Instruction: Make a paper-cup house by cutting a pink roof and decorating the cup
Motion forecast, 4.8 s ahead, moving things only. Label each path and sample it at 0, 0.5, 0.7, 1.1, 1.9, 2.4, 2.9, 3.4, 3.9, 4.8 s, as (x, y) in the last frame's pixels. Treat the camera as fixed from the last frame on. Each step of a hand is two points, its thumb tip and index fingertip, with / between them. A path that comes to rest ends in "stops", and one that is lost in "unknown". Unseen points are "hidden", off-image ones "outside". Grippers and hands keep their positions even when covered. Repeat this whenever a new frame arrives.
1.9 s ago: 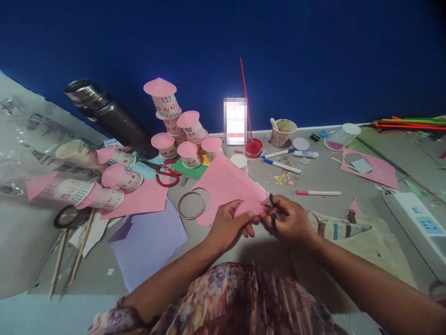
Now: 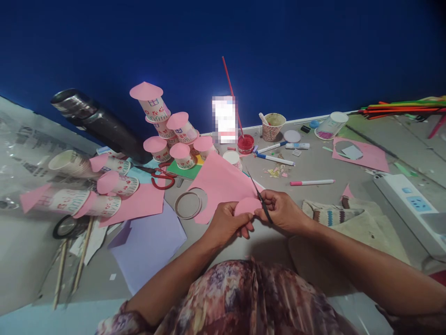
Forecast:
pink paper circle: (248, 206) (250, 200) (247, 200) (234, 199) (226, 202) (226, 203) (224, 205) (223, 204) (228, 196) (253, 208)
black-handled scissors: (261, 198) (266, 190) (262, 190) (254, 200) (249, 213) (250, 215) (250, 217) (250, 218) (260, 196) (279, 189)
left hand: (257, 216)/(253, 219) (251, 205)/(246, 216) (249, 204)/(241, 213) (239, 195)/(231, 197) (231, 200)/(223, 202) (231, 201)/(221, 203) (230, 204)/(221, 203) (230, 203)/(220, 202) (233, 193)/(221, 195) (240, 213)/(254, 216)
right hand: (251, 215)/(260, 210) (250, 208)/(259, 204) (248, 207)/(256, 204) (245, 220)/(253, 218) (250, 226)/(258, 241) (249, 233)/(258, 240) (253, 235)/(257, 241) (249, 233)/(260, 242) (250, 222)/(249, 213) (261, 204)/(257, 195)

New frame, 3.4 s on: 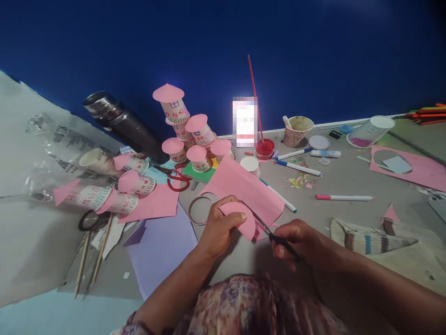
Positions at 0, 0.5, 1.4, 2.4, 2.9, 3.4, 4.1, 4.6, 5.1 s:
pink paper circle: (241, 216) (247, 207) (275, 223) (270, 214) (263, 220) (267, 220) (270, 225) (265, 216) (266, 216)
black-handled scissors: (269, 233) (283, 210) (307, 205) (299, 202) (288, 212) (288, 212) (292, 209) (298, 202) (292, 210)
left hand: (250, 215)/(237, 213) (254, 205)/(239, 204) (260, 228)/(277, 235) (273, 220)/(261, 228) (268, 218)/(261, 220) (274, 225)/(270, 227) (267, 219)/(259, 230) (271, 219)/(264, 234) (271, 221)/(265, 227)
right hand: (268, 252)/(280, 262) (273, 241)/(268, 227) (285, 219)/(279, 208) (279, 221)/(285, 215) (268, 239)/(273, 228) (271, 238)/(278, 230) (273, 234)/(280, 227) (281, 218)/(279, 218) (275, 237)/(283, 230)

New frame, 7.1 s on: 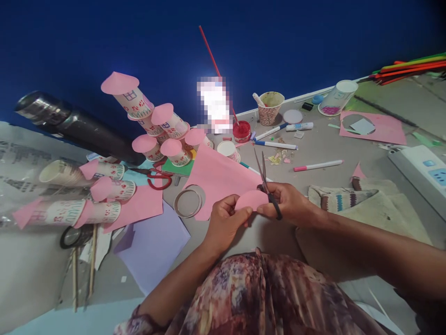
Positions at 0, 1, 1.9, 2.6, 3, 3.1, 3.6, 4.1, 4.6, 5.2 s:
pink paper circle: (252, 200) (249, 202) (249, 196) (246, 202) (254, 218) (253, 218) (245, 197) (229, 187) (219, 186) (223, 188)
black-handled scissors: (266, 186) (278, 179) (270, 189) (264, 209) (258, 200) (259, 201) (268, 183) (261, 187) (254, 210) (253, 210)
left hand: (254, 208)/(248, 213) (246, 197)/(238, 208) (248, 197)/(248, 206) (247, 201)/(244, 197) (251, 214)/(252, 218) (253, 214)/(253, 215) (247, 201)/(245, 201) (228, 192)/(228, 194) (216, 190)/(215, 193) (221, 191)/(219, 196)
right hand: (255, 212)/(262, 205) (266, 189)/(270, 186) (270, 197)/(266, 194) (264, 209)/(261, 207) (263, 208)/(264, 203) (264, 208)/(264, 205) (252, 203)/(265, 198) (252, 210)/(256, 207) (249, 233)/(259, 230) (248, 231)/(261, 232)

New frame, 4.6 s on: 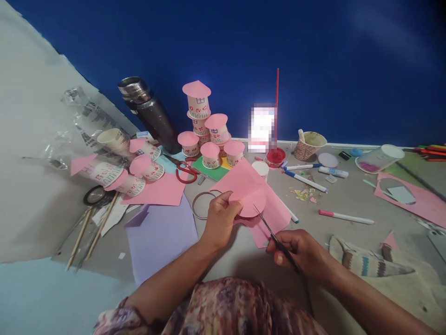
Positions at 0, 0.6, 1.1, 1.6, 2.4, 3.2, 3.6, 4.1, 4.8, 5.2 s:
pink paper circle: (248, 200) (251, 203) (251, 204) (251, 204) (263, 230) (274, 232) (272, 218) (270, 216) (278, 229) (271, 224)
black-handled scissors: (272, 236) (273, 236) (273, 237) (274, 239) (276, 235) (278, 251) (302, 203) (296, 204) (306, 214) (306, 214)
left hand: (246, 203)/(241, 205) (250, 206)/(244, 209) (249, 208)/(245, 210) (249, 209)/(245, 211) (268, 232)/(277, 232) (271, 234)/(266, 234) (273, 226)/(268, 225) (273, 225)/(260, 224) (281, 237)/(271, 230) (282, 234)/(274, 237)
right hand: (266, 258)/(271, 259) (265, 256)/(274, 263) (265, 255)/(278, 264) (266, 254)/(279, 265) (279, 261)/(271, 265) (270, 274)/(275, 256) (296, 206)/(302, 215) (305, 212)/(306, 211) (287, 227)/(288, 223) (280, 231)/(282, 235)

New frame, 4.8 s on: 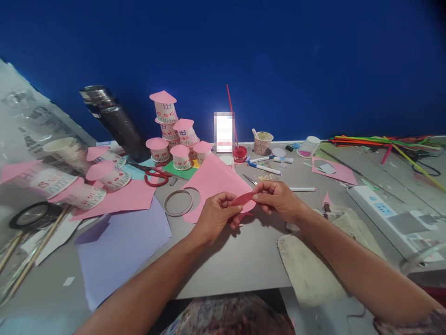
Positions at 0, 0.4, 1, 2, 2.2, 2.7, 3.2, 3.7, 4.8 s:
pink paper circle: (245, 202) (238, 199) (239, 216) (241, 213) (241, 214) (243, 215) (240, 207) (243, 215) (233, 199)
white and blue glue tube: (283, 159) (283, 159) (283, 159) (283, 159) (283, 159) (283, 159) (283, 159) (304, 141) (271, 174)
left hand: (246, 206)/(240, 206) (247, 203)/(243, 211) (245, 207)/(243, 212) (244, 202)/(241, 205) (245, 204)/(241, 207) (248, 205)/(240, 208) (244, 199)/(238, 204) (249, 205)/(243, 212) (234, 189)/(230, 193)
right hand: (250, 197)/(253, 197) (244, 200)/(249, 207) (246, 211)/(255, 216) (246, 207)/(252, 213) (247, 206)/(254, 214) (255, 193)/(257, 206) (278, 164)/(276, 167) (302, 138)/(299, 145) (278, 174)/(269, 173)

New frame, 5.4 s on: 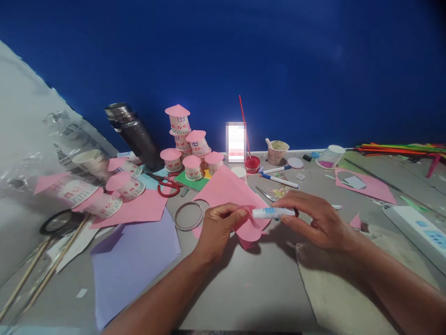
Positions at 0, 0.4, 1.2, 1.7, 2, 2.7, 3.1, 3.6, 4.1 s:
pink paper circle: (248, 225) (250, 228) (252, 229) (253, 228) (252, 229) (252, 225) (252, 226) (255, 232) (257, 240)
white and blue glue tube: (274, 213) (274, 209) (276, 216) (279, 214) (280, 222) (292, 219) (292, 225) (305, 197) (292, 237)
left hand: (251, 210)/(248, 214) (251, 214)/(246, 219) (255, 216)/(254, 224) (257, 218)/(258, 216) (261, 221)/(262, 223) (260, 220)/(258, 232) (262, 222)/(259, 230) (259, 220)/(256, 222) (258, 228)/(258, 236)
right hand: (282, 216)/(272, 212) (282, 208)/(270, 208) (278, 224)/(272, 216) (277, 225)/(272, 217) (272, 234)/(270, 227) (273, 228)/(272, 223) (273, 233)/(271, 229) (287, 196)/(291, 201) (268, 231)/(267, 233)

